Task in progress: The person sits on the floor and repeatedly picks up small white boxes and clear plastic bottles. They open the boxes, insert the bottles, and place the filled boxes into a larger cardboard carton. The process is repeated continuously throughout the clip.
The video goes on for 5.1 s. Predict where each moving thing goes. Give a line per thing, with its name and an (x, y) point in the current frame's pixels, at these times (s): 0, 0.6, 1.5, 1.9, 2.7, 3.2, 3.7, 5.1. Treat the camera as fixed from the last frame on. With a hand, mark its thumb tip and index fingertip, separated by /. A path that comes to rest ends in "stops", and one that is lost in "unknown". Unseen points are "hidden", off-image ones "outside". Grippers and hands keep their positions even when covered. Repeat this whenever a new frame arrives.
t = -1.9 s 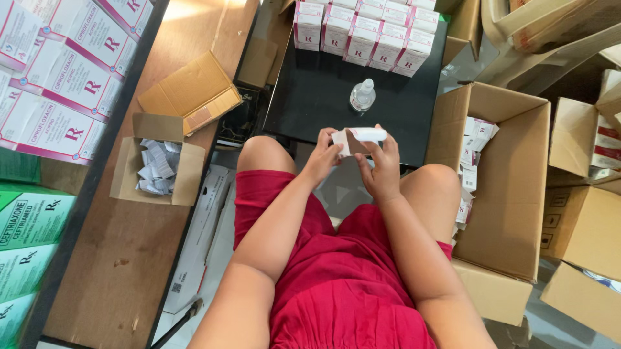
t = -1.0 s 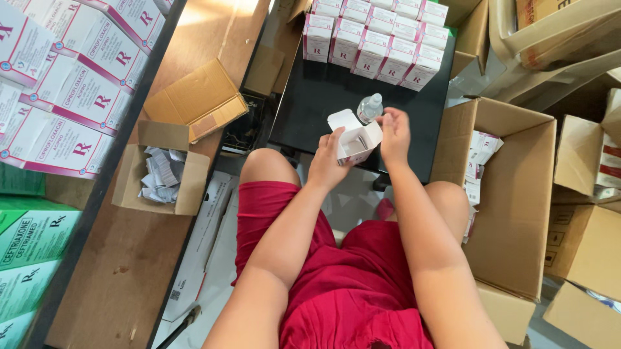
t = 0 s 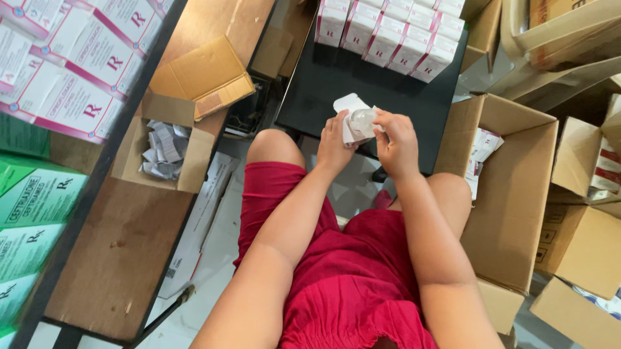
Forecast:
white and pink medicine box: (354, 126) (354, 122) (366, 129) (367, 130) (366, 125) (365, 122) (369, 129) (440, 110)
clear plastic bottle: (362, 122) (365, 126) (370, 132) (369, 131) (367, 129) hidden hidden hidden
left hand: (354, 146)/(345, 111) (356, 145)/(345, 110) (350, 144)/(354, 115) (348, 145)/(357, 118) (353, 143)/(348, 116) (355, 145)/(356, 116) (354, 146)/(360, 123) (365, 165)/(353, 125)
right hand: (376, 130)/(377, 122) (359, 133)/(356, 112) (372, 145)/(369, 141) (366, 146)/(365, 135) (385, 135)/(381, 129) (367, 140)/(372, 138) (376, 136)/(390, 106) (430, 123)/(447, 110)

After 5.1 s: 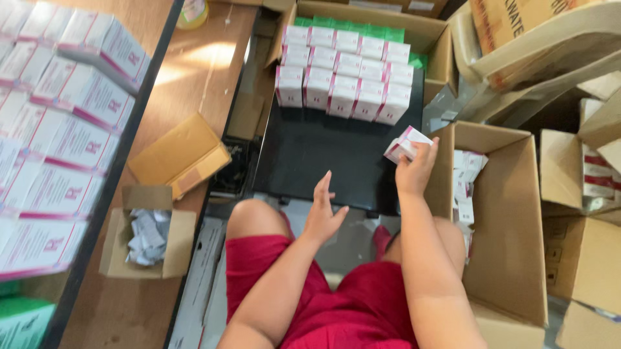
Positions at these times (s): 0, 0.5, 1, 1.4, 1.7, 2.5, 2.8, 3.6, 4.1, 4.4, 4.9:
white and pink medicine box: (408, 145) (430, 75) (414, 89) stops
clear plastic bottle: hidden hidden hidden hidden hidden hidden hidden hidden outside (421, 228) (340, 176)
left hand: (346, 210)/(327, 174) (345, 211)/(326, 185) (345, 212)/(337, 193) (343, 210)/(338, 194) (342, 219)/(343, 206) (474, 332)/(481, 320) (458, 318)/(460, 306) (454, 330)/(457, 316) (478, 341)/(471, 304) (435, 243)/(430, 217) (361, 186)/(346, 163)
right hand: (402, 157)/(414, 145) (425, 95)/(433, 77) (415, 97)/(450, 69) (411, 167)/(414, 149) (467, 292)/(477, 284) outside outside outside outside/(474, 348) (460, 302)/(483, 276) (427, 269)/(435, 260)

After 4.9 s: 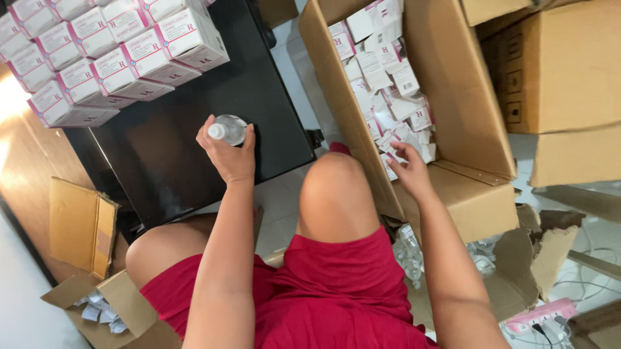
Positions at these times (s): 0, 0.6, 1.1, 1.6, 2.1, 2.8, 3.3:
clear plastic bottle: (228, 130) (229, 142) (216, 137) (236, 99) stops
white and pink medicine box: hidden hidden (423, 107) (298, 162) (259, 189) (257, 212) (250, 205)
left hand: (252, 129)/(211, 119) (253, 136)/(211, 127) (242, 134)/(189, 136) (188, 215)/(180, 196) (242, 233)/(232, 203) (242, 230)/(239, 213) (238, 264)/(210, 208)
right hand: (388, 161)/(393, 145) (362, 142)/(370, 134) (415, 122)/(418, 111) (319, 180)/(301, 162) (279, 183)/(266, 178) (274, 175)/(255, 197) (265, 205)/(261, 179)

